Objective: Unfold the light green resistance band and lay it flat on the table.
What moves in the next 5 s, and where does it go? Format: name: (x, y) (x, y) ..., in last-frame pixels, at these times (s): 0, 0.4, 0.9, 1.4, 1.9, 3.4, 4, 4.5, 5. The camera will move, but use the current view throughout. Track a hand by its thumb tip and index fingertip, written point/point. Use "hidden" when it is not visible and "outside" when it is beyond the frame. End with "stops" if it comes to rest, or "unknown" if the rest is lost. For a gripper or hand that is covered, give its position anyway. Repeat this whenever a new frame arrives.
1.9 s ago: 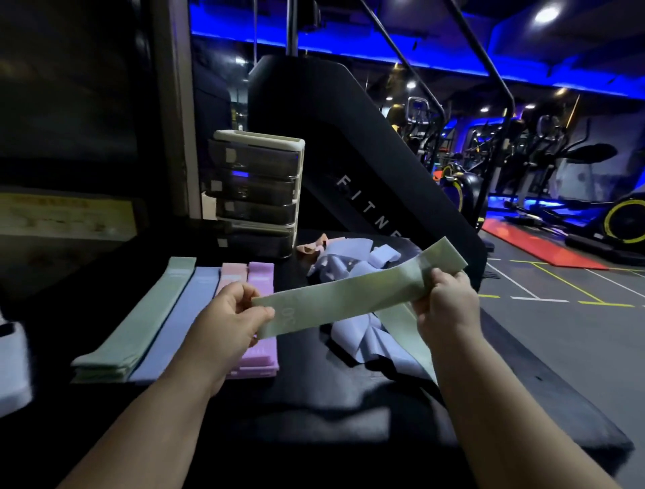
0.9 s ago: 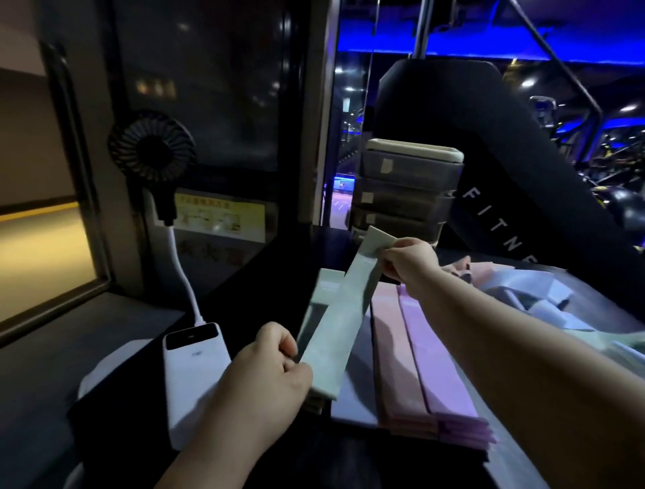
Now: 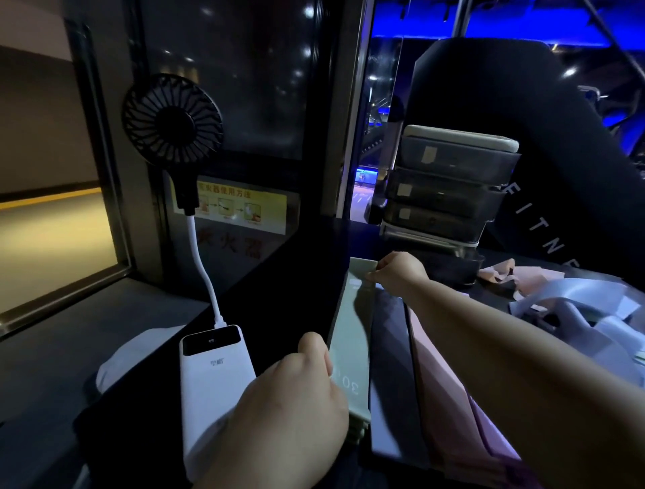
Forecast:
light green resistance band: outside outside outside outside outside outside outside outside (625, 359)
left hand: (327, 357)/(324, 364) (326, 366)/(326, 367) (333, 366)/(328, 359) (431, 348)/(409, 345) (613, 418)/(588, 409) outside outside outside outside
right hand: (366, 277)/(375, 281) (364, 282)/(375, 283) (365, 278)/(385, 272) (427, 271)/(445, 289) (640, 329)/outside outside outside outside outside/(636, 148)

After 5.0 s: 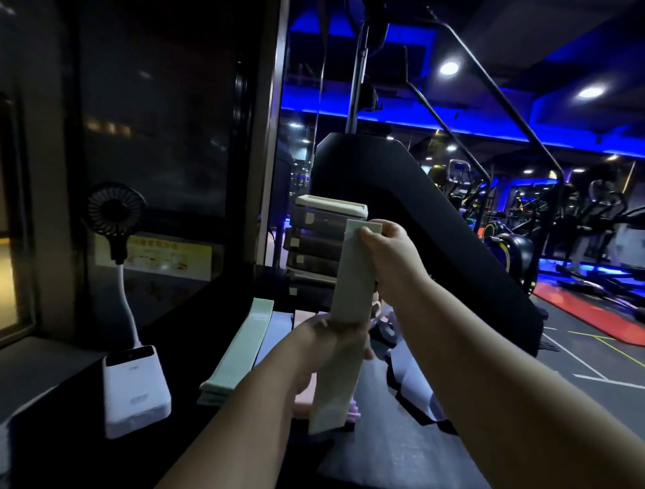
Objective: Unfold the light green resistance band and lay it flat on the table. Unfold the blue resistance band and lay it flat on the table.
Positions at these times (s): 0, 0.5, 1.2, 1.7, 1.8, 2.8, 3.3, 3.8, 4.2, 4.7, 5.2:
light green resistance band: (346, 323) (301, 329) (256, 317) (243, 337) (242, 339) (247, 349) (254, 355) (247, 351) (245, 349) (235, 348) (235, 348)
left hand: (370, 332)/(371, 339) (296, 356)/(296, 353) (228, 342)/(238, 340) (226, 350)/(214, 347) (224, 350)/(213, 348) (221, 358)/(213, 351) unknown
right hand: (360, 229)/(359, 226) (332, 255)/(332, 254) (282, 274)/(287, 267) (273, 296)/(275, 293) (271, 298)/(274, 295) (271, 309)/(271, 306) (269, 309)/(270, 305) (270, 310)/(270, 307) (269, 299)/(277, 305) (354, 314)/(362, 322) (440, 338)/(446, 347)

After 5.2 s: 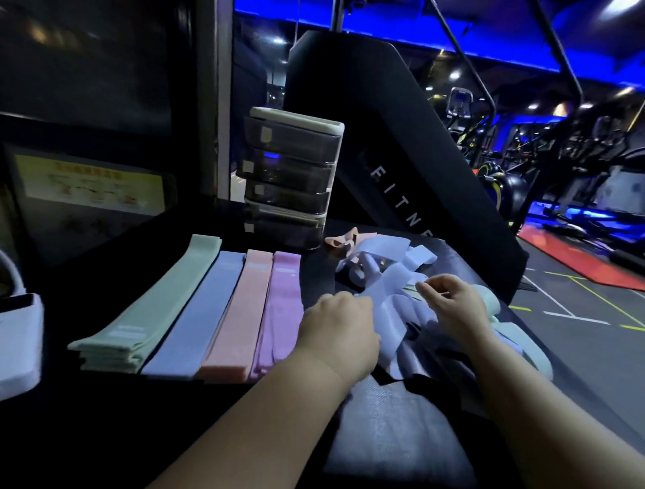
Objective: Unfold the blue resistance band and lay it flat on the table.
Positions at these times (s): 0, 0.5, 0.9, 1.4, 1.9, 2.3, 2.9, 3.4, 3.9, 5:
blue resistance band: (388, 308) (398, 307) (398, 297) (388, 278) (399, 294) (385, 287) (382, 289) (405, 262) (414, 273) (427, 292)
left hand: (378, 324)/(365, 310) (390, 316)/(379, 309) (380, 267)/(379, 261) (390, 288)/(369, 263) (382, 280)/(392, 263) (364, 260)/(367, 257) (362, 263)/(378, 250) (409, 284)/(399, 264) (424, 287)/(414, 278) (434, 314)/(417, 304)
right hand: (416, 282)/(422, 293) (406, 325)/(415, 326) (409, 261)/(410, 270) (383, 232)/(371, 245) (392, 247)/(392, 261) (392, 248)/(401, 262) (375, 251)/(374, 257) (419, 234)/(408, 231) (436, 222)/(428, 224) (464, 239)/(464, 229)

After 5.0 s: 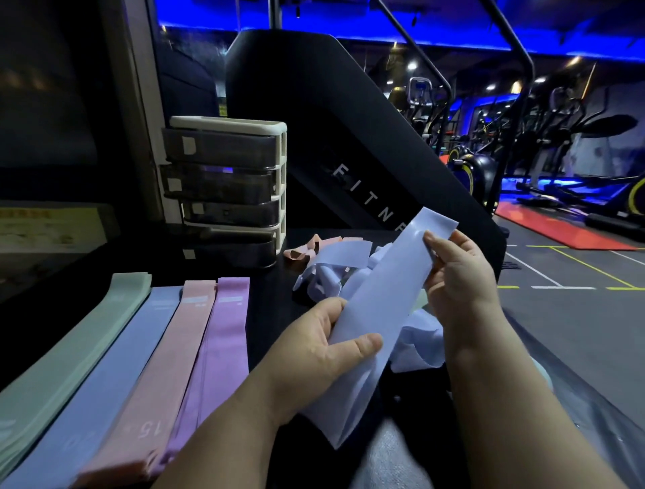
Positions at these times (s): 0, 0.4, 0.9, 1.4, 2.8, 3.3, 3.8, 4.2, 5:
blue resistance band: (378, 313) (383, 311) (345, 325) (247, 333) (78, 373) (88, 375) (98, 377) (108, 379) (108, 379)
left hand: (385, 345)/(371, 328) (382, 343)/(369, 324) (292, 364)/(308, 365) (191, 394)/(200, 397) (33, 405)/outside unknown
right hand: (422, 235)/(422, 222) (425, 242)/(429, 233) (388, 260)/(387, 241) (317, 246)/(320, 250) (159, 300)/(174, 291) unknown

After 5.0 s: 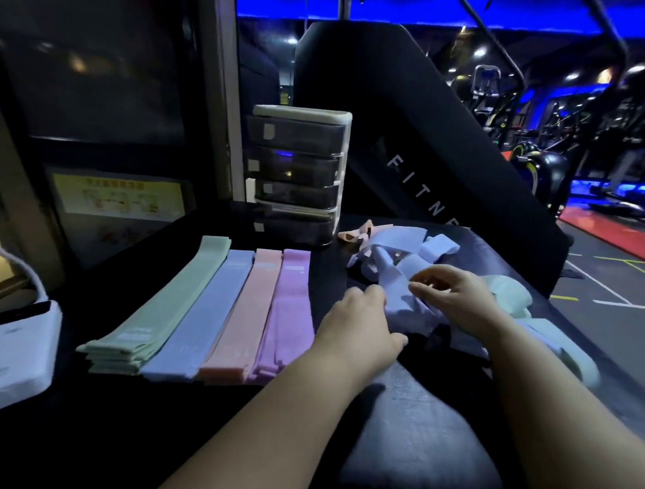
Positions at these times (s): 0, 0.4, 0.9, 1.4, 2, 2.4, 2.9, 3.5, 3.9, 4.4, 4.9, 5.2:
blue resistance band: (403, 300) (414, 302) (425, 273) (448, 266) (448, 274) (425, 287) (416, 289) (417, 285) (420, 245) (425, 248) (463, 287) (470, 294)
left hand: (405, 329)/(384, 299) (404, 307)/(400, 303) (412, 281)/(405, 277) (425, 262)/(427, 270) (472, 304)/(434, 272) (422, 272)/(419, 295) (404, 270)/(417, 263) (408, 261)/(418, 264) (437, 278)/(419, 275) (402, 249)/(405, 235) (457, 321)/(449, 293) (456, 332)/(438, 290)
right hand: (407, 287)/(411, 287) (411, 317)/(409, 289) (424, 269)/(434, 279) (458, 239)/(448, 247) (456, 241)/(457, 246) (452, 238)/(464, 230) (414, 267)/(418, 264) (419, 265)/(415, 263) (432, 203)/(434, 215) (453, 150)/(449, 163) (499, 215)/(494, 224) (525, 233)/(524, 242)

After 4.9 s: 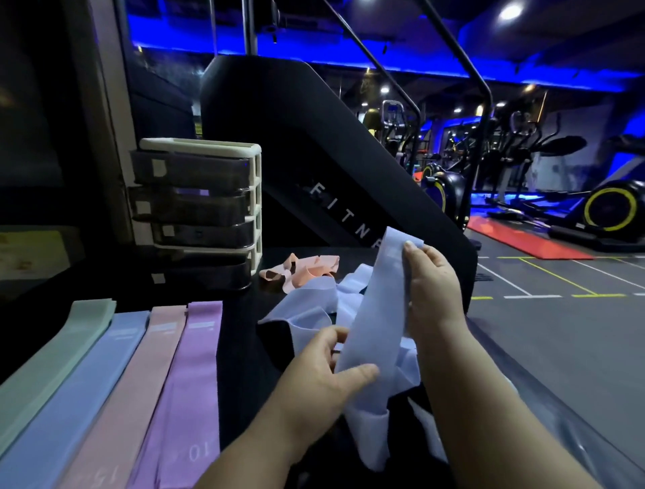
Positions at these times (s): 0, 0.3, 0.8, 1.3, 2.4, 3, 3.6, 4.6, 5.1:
blue resistance band: (378, 333) (387, 336) (350, 333) (315, 331) (305, 315) (315, 314) (340, 305) (251, 338) (135, 362)
left hand: (376, 375)/(367, 339) (375, 392)/(355, 338) (319, 322)/(320, 324) (293, 309)/(280, 312) (300, 307)/(263, 304) (290, 318)/(282, 313) (314, 322)/(312, 316) (165, 404)/(198, 393) (11, 449)/(32, 451)
right hand: (406, 245)/(402, 256) (433, 259)/(433, 269) (386, 264)/(381, 274) (304, 319)/(306, 300) (307, 301)/(313, 298) (324, 297)/(322, 286) (349, 281)/(346, 276) (304, 286)/(311, 283) (205, 288)/(209, 282)

